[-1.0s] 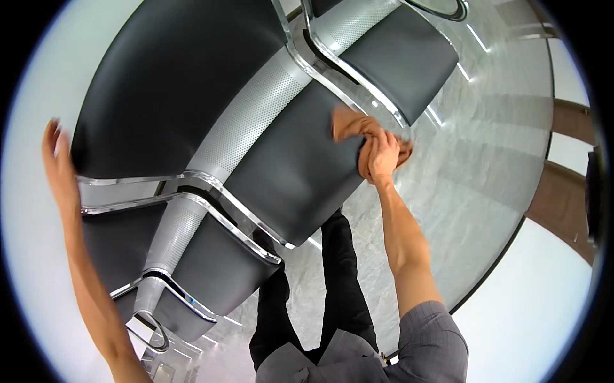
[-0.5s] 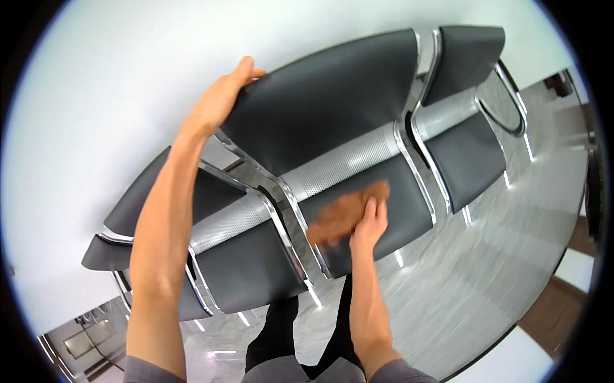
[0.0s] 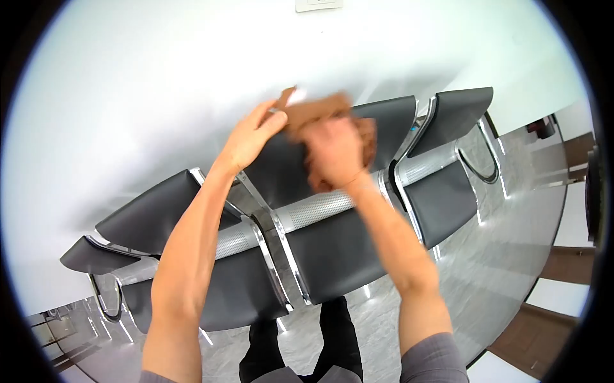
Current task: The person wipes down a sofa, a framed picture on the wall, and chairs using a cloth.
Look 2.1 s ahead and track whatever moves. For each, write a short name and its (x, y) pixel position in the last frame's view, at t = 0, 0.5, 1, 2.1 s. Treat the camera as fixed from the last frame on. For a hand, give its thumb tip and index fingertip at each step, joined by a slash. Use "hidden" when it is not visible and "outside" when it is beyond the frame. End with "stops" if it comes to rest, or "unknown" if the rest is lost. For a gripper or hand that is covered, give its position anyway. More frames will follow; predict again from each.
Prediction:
brown cloth: (331, 129) (314, 199) (378, 31) (424, 91)
left hand: (281, 113)/(278, 104) (302, 131)/(286, 127) (294, 118)/(282, 126) (299, 120)/(276, 133)
right hand: (316, 145)/(308, 138) (317, 181)/(320, 182) (360, 13)/(367, 21) (421, 97)/(421, 89)

